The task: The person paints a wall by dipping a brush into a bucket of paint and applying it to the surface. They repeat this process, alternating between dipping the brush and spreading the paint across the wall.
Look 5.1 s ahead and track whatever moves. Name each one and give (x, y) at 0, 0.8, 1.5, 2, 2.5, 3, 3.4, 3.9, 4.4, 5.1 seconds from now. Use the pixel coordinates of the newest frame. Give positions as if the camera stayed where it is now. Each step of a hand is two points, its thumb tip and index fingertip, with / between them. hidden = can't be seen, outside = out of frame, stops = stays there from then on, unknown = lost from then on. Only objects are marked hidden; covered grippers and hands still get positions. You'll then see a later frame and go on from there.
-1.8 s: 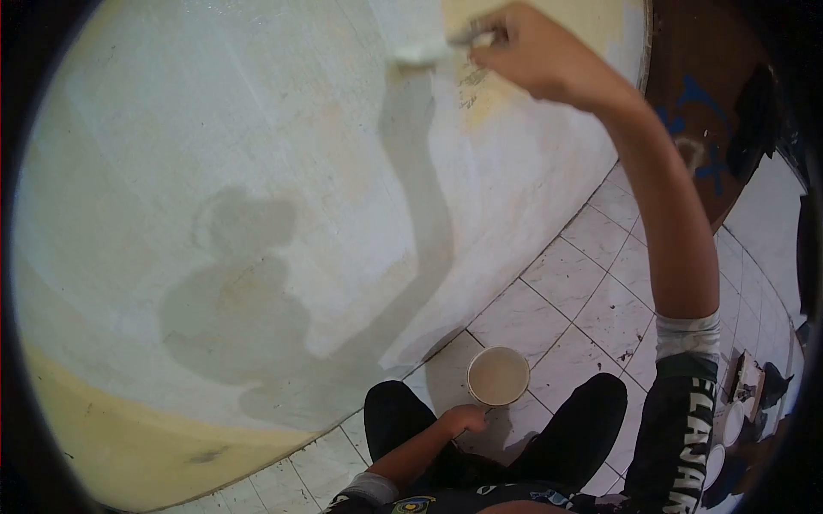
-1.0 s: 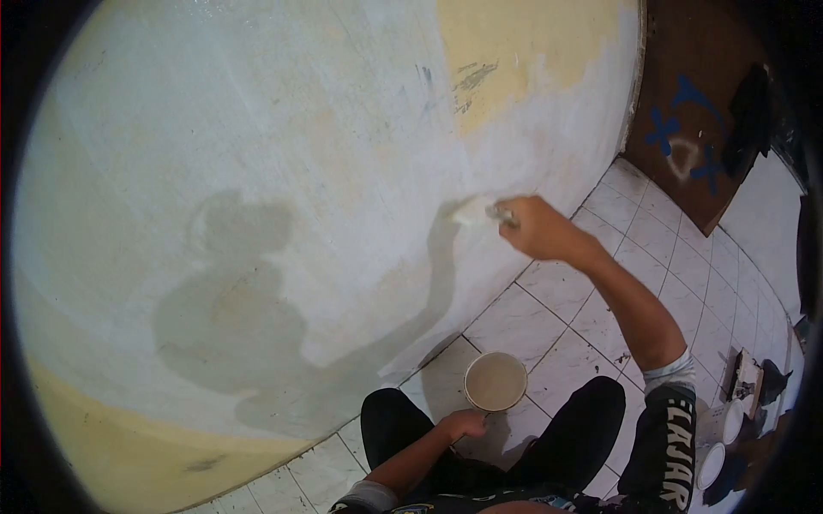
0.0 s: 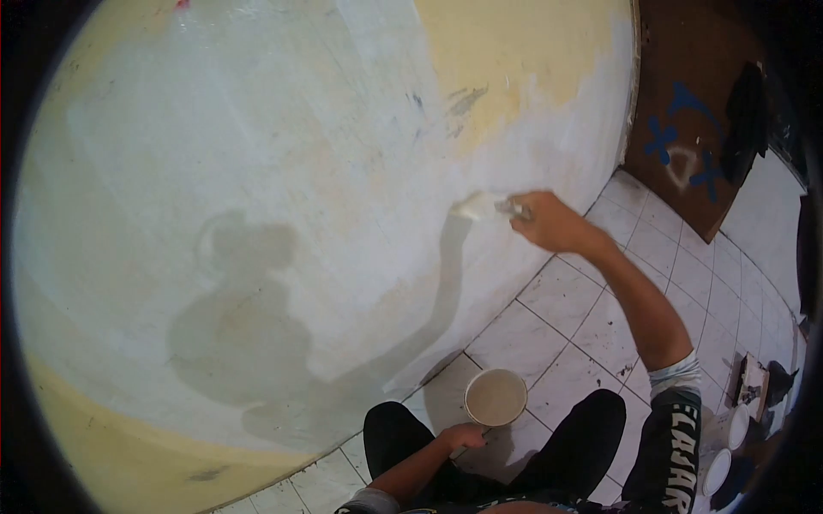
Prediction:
white paintbrush: (490, 206) (423, 96) (372, 79) (459, 161) (503, 211) (471, 23) (482, 188) (508, 371) (489, 399) (483, 395)
right hand: (515, 219)/(506, 204) (458, 125)/(454, 103) (409, 117)/(401, 90) outside (524, 221)/(517, 206) (513, 34)/(505, 28) (500, 217)/(495, 195) (531, 372)/(524, 364) (505, 401)/(494, 398) (497, 402)/(486, 398)

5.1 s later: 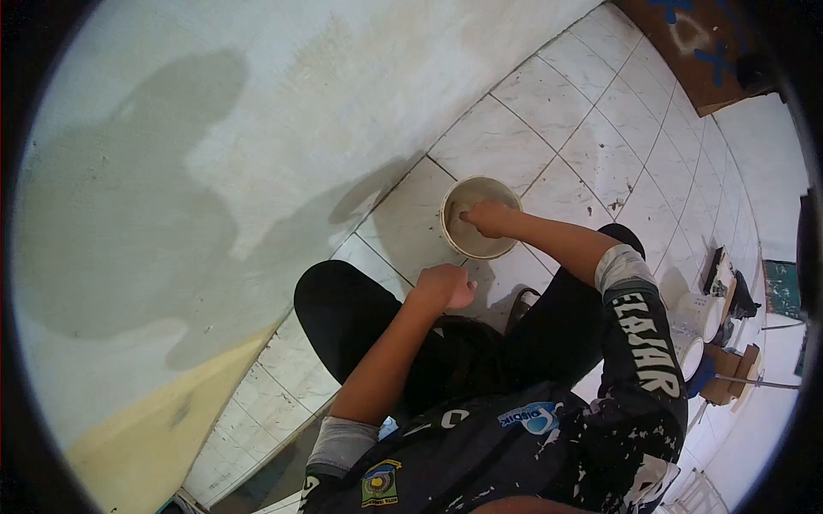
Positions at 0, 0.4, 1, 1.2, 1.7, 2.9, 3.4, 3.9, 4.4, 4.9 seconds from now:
white paintbrush: (463, 215) (468, 219) (474, 222) (475, 222) (507, 205) hidden hidden hidden hidden hidden
left hand: (472, 286)/(457, 287) (472, 287)/(458, 287) (472, 288)/(458, 289) (475, 287)/(457, 289) (482, 286)/(460, 289) (425, 313)/(424, 298) (407, 303)/(407, 294) (406, 297)/(408, 287) (414, 298)/(414, 287) (409, 292)/(409, 282)
right hand: (483, 225)/(466, 218) (488, 225)/(478, 220) (489, 228)/(483, 221) (491, 227)/(484, 221) (533, 203)/(524, 201) unknown

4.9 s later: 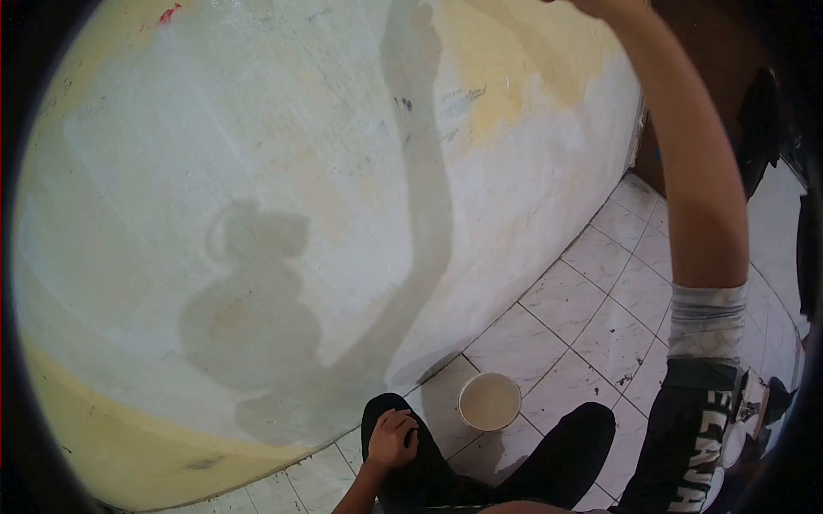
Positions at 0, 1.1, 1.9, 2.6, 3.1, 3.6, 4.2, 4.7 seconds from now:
white paintbrush: hidden hidden (480, 138) (482, 233) (459, 97) (487, 225) outside (493, 76)
right hand: outside (506, 2)/outside (506, 138)/(500, 128) (501, 259)/(496, 240) (496, 108)/(487, 88) (508, 250)/(503, 231) (543, 5)/(533, 1) (516, 103)/(515, 83)

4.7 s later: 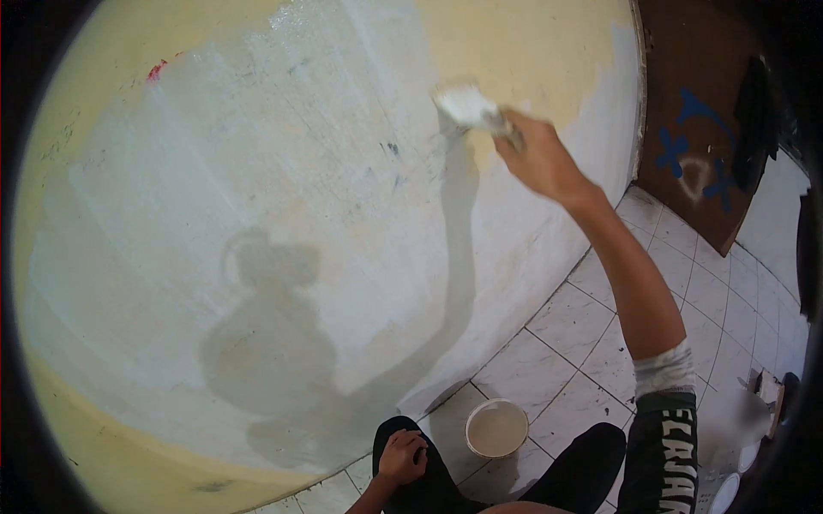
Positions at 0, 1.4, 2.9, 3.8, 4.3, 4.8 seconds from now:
white paintbrush: (476, 112) (492, 93) (560, 341) (553, 401) (542, 409) (550, 405)
small open paint bucket: (496, 428) (496, 428) (505, 423) (554, 394) stops
left hand: (424, 452)/(424, 446) (422, 457)/(422, 452) (476, 414)/(485, 424) (554, 443)/(547, 439) (546, 467)/(550, 463) (568, 450)/(563, 447)
right hand: (500, 139)/(499, 117) (517, 107)/(518, 88) (567, 354)/(567, 348) (565, 408)/(562, 401) (552, 411)/(550, 405) (558, 406)/(555, 404)

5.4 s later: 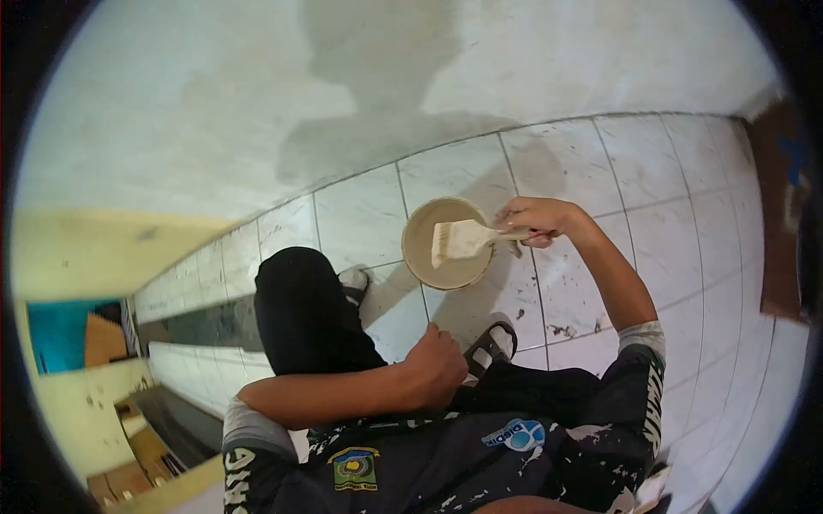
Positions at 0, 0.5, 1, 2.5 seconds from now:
white paintbrush: (472, 239) (491, 180) (406, 22) hidden
left hand: (448, 388)/(440, 371) (419, 367)/(407, 352) (413, 336)/(410, 316) (390, 311)/(395, 285)
right hand: (505, 229)/(503, 236) (519, 175)/(503, 194) (472, 64)/(456, 62) unknown

